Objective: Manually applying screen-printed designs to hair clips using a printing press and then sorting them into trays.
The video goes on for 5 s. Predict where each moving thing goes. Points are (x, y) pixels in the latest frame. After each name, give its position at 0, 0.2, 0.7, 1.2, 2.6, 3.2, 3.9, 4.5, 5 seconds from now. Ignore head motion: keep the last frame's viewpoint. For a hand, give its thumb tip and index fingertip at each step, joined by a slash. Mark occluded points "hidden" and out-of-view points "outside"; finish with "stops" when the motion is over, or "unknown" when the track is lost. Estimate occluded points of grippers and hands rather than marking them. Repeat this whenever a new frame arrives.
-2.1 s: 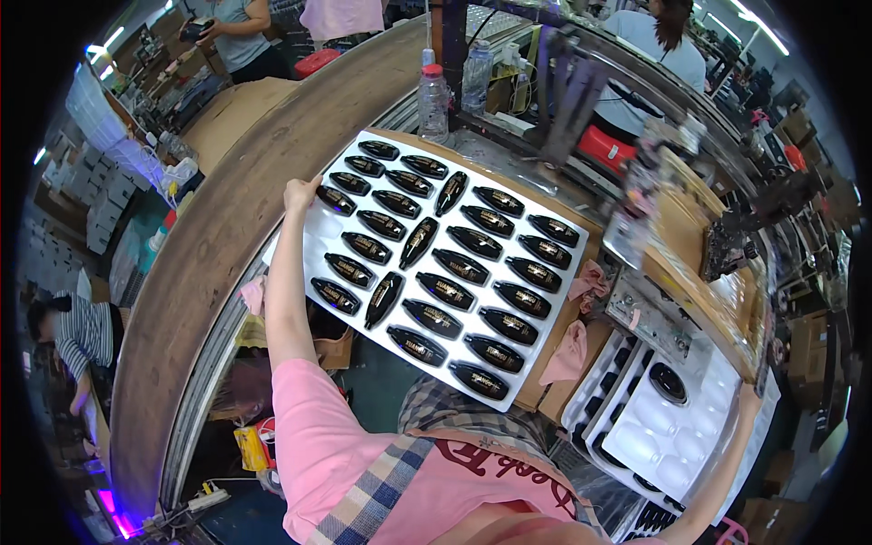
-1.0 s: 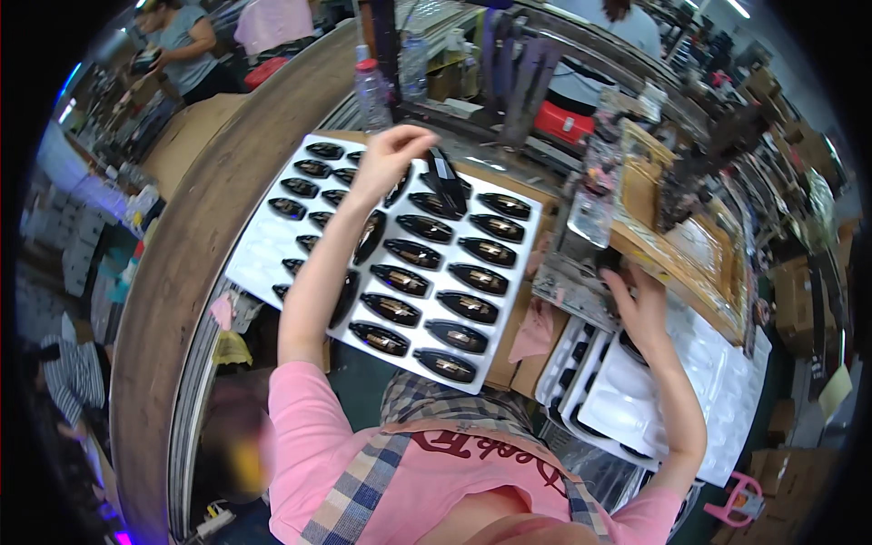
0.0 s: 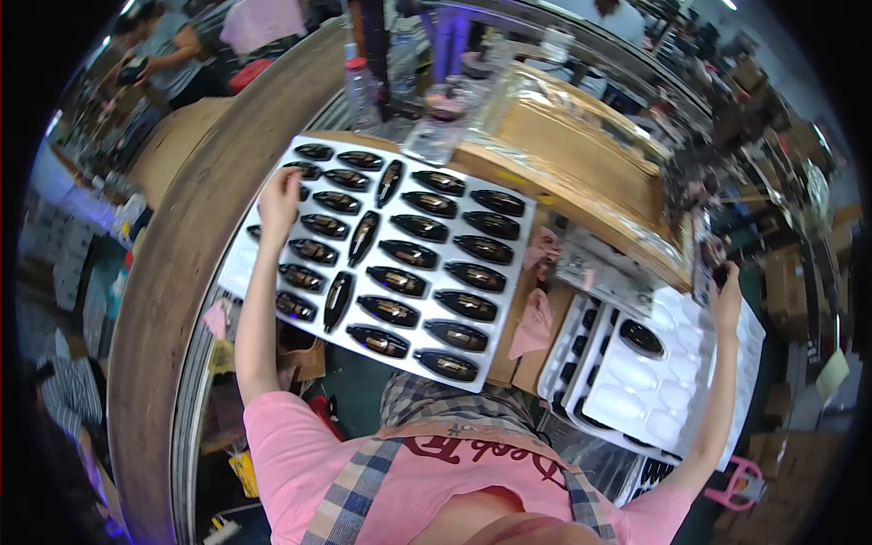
white tray of printed black pieces: (381, 256) (381, 256) (381, 256) (381, 256) (381, 256) (381, 256) (369, 257) (356, 254) (244, 271)
glossy black oval piece: hidden hidden hidden (258, 236) (252, 263) stops
glossy black oval piece: (721, 275) (715, 288) (594, 253) hidden hidden (238, 284) stops
glossy black oval piece: (642, 338) (642, 338) (642, 338) (642, 338) (612, 250) hidden hidden hidden hidden
left hand: (298, 179)/(295, 176) (485, 184)/(488, 170) (569, 148)/(572, 138) (231, 217)/(222, 210) (551, 150)/(558, 142) (214, 269)/(215, 265) (218, 275)/(222, 271) (214, 279)/(226, 270) (159, 339)/(165, 329)
right hand: (715, 281)/(726, 260) (703, 291)/(720, 268) (616, 270)/(630, 249) (660, 297)/(665, 285) (606, 261)/(623, 236) (603, 412)/(613, 375) (504, 383)/(497, 370) (482, 354)/(473, 343) (370, 305)/(360, 297)

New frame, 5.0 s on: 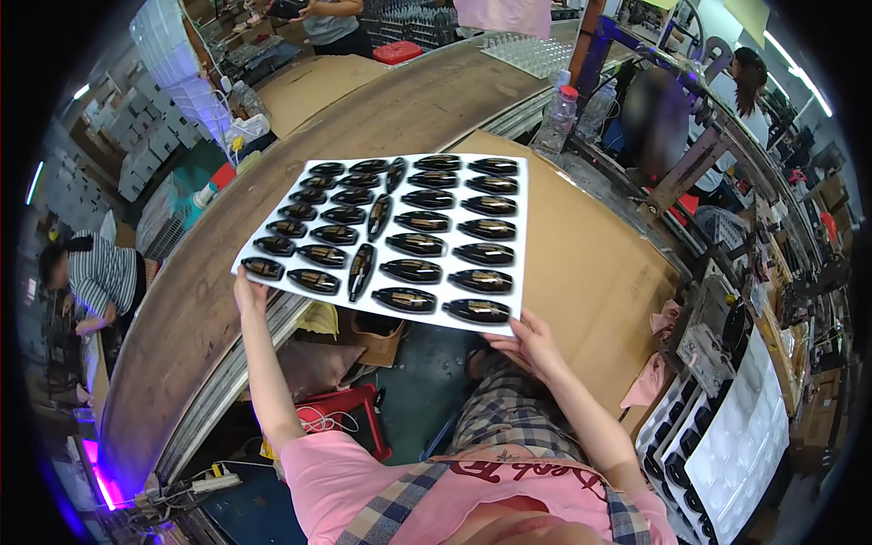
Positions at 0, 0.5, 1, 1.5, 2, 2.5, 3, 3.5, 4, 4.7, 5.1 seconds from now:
white tray of printed black pieces: (388, 234) (296, 240) (313, 200) (331, 165) (328, 167) (315, 243) stops
white molded plastic tray: (740, 443) (740, 443) (740, 443) (740, 443) (740, 443) (740, 443) (740, 443) (742, 478) outside (776, 426) (673, 297)
left hand: (239, 264)/(249, 257) (200, 328)/(205, 316) (232, 293)/(238, 278) (279, 259)/(294, 252) (277, 262)/(287, 254) (458, 280)/(461, 287) (690, 442)/(689, 449) (693, 473)/(698, 474) (692, 462)/(696, 464) (681, 428)/(694, 362) (516, 334)/(439, 285)
right hand: (515, 317)/(503, 306) (414, 243)/(405, 240) (423, 193)/(422, 188) (471, 297)/(453, 295) (532, 368)/(513, 361) (580, 408)/(564, 393) (667, 494)/(653, 475) (700, 521)/(701, 510) outside/(702, 542) (710, 483)/(704, 467) (620, 447)/(612, 438)

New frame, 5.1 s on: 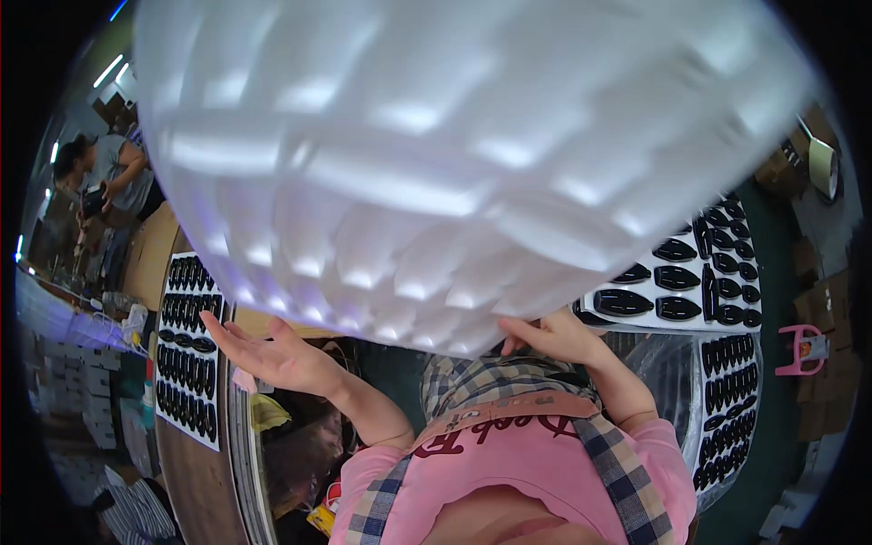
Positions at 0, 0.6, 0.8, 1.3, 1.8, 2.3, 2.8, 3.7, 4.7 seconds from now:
white molded plastic tray: (443, 170) (321, 287) (318, 322) (355, 271) (360, 257) stops
glossy black oval piece: (541, 148) (541, 148) (541, 148) (541, 148) (541, 148) (541, 148) (416, 130) hidden (428, 168)
glossy black oval piece: (623, 302) (623, 302) (623, 302) (614, 302) (618, 274) (632, 188) (546, 166) hidden (439, 109)
glossy black oval piece: (631, 274) (631, 274) (631, 274) (631, 274) (631, 274) (631, 274) (631, 274) (611, 260) (545, 162)
left hand: (269, 315)/(210, 324) (257, 378)/(254, 367) (254, 390)/(258, 380) (330, 349)/(319, 342) (351, 312)/(363, 330) (491, 125)/(492, 120) (399, 127)/(404, 130) (404, 177)/(396, 178) (426, 104)/(431, 104)
right hand: (507, 322)/(502, 320) (497, 291)/(487, 268) (512, 301)/(502, 280) (613, 303)/(620, 283) (630, 289)/(635, 255) (627, 206)/(628, 173) (535, 171)/(538, 149) (618, 266)/(625, 244) (541, 175)/(546, 143)

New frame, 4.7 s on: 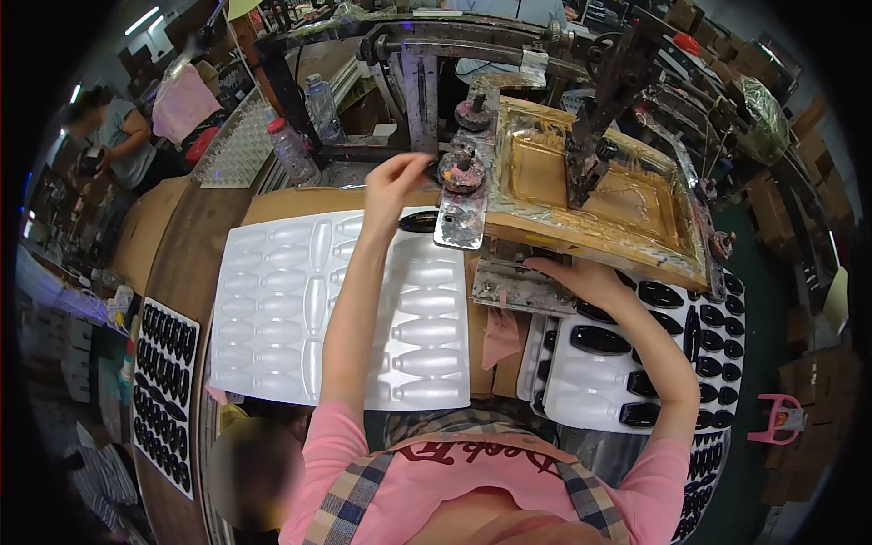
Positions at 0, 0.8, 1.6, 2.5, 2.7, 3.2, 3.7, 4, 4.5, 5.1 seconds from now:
glossy black oval piece: (435, 172) (413, 243) (430, 232) stops
glossy black oval piece: (542, 256) hidden hidden (422, 268) stops
glossy black oval piece: (599, 341) (596, 339) (536, 254) hidden hidden hidden (424, 290) (425, 295) stops
glossy black oval piece: (595, 311) (595, 311) (595, 311) (614, 300) (649, 289) hidden hidden hidden hidden (423, 319)
left hand: (422, 161)/(429, 159) (398, 230)/(387, 241) (455, 152)/(460, 145) (391, 254)/(384, 257) (418, 215)/(416, 205) (437, 163)/(443, 156) (389, 283)/(391, 285) (391, 288)/(388, 282) (491, 176)/(493, 166) (387, 311)/(388, 307)
right hand: (535, 269)/(549, 228) (598, 352)/(609, 324) (558, 261)/(571, 230) (610, 315)/(625, 286) (641, 306)/(662, 269) (547, 263)/(556, 223) (605, 280)/(613, 266) (612, 286)/(622, 260) (596, 266)/(606, 233) (614, 268)/(615, 256)

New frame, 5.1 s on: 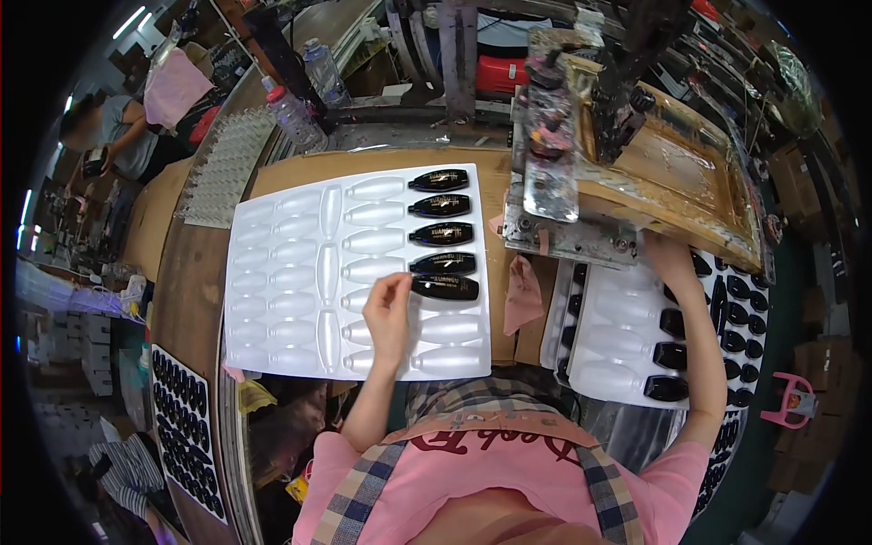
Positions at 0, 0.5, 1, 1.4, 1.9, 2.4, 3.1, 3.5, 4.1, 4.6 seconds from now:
glossy black oval piece: hidden hidden hidden (428, 220) (449, 327) stops
glossy black oval piece: hidden hidden (637, 227) (564, 215) hidden hidden (564, 213) stops
left hand: (406, 280)/(406, 275) (409, 297)/(407, 288) (521, 151)/(523, 140) (376, 203)/(381, 195) (412, 326)/(414, 328) (414, 314)/(406, 332) (444, 274)/(441, 272) (538, 295)/(519, 308) (545, 289)/(535, 308) (530, 253)/(528, 256)
right hand: (644, 236)/(644, 222) (645, 239)/(657, 208) (626, 239)/(638, 211) (565, 230)/(579, 200) (654, 250)/(652, 234) (643, 249)/(641, 229) (635, 260)/(648, 264) (640, 223)/(641, 202) (649, 213)/(650, 191) (651, 278)/(661, 248)

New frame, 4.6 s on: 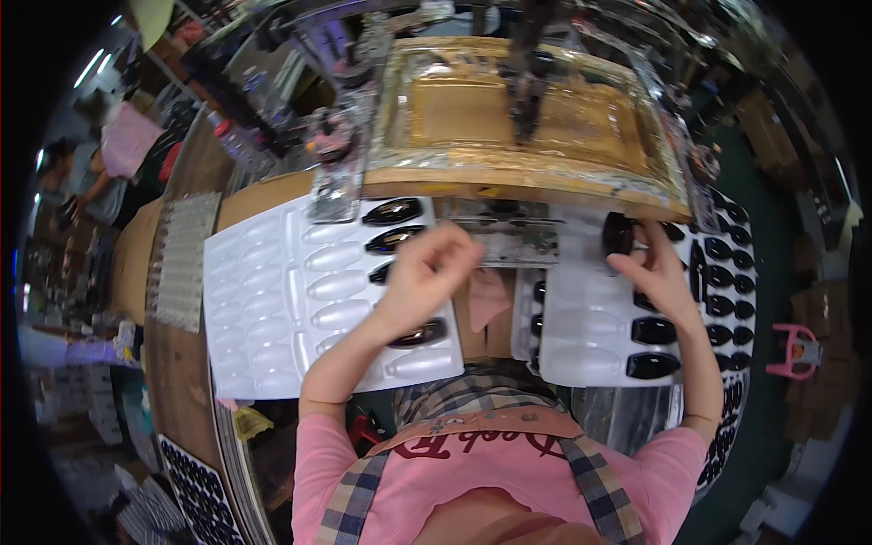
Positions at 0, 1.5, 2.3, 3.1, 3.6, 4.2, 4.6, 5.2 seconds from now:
glossy black oval piece: (501, 210) (314, 198) (330, 204) (314, 219) stops
glossy black oval piece: (619, 236) (506, 202) hidden hidden (324, 219) (330, 230) (321, 244) (321, 244)
glossy black oval piece: (653, 365) (653, 365) (645, 367) (506, 201) hidden hidden hidden (329, 243)
glossy black oval piece: (654, 331) (654, 331) (654, 331) (654, 331) (654, 331) (655, 310) (597, 217) hidden
left hand: (473, 254)/(473, 256) (281, 193)/(289, 202) (305, 194)/(294, 209) (397, 119)/(404, 110) (292, 212)/(299, 220) (302, 212)/(290, 215) (461, 122)/(466, 115) (291, 242)/(299, 248)
right hand: (615, 259)/(625, 224) (517, 227)/(528, 183) (647, 380)/(658, 353) (533, 219)/(547, 181) (612, 266)/(622, 236) (670, 324)/(690, 306) (591, 233)/(599, 195) (620, 264)/(638, 223)

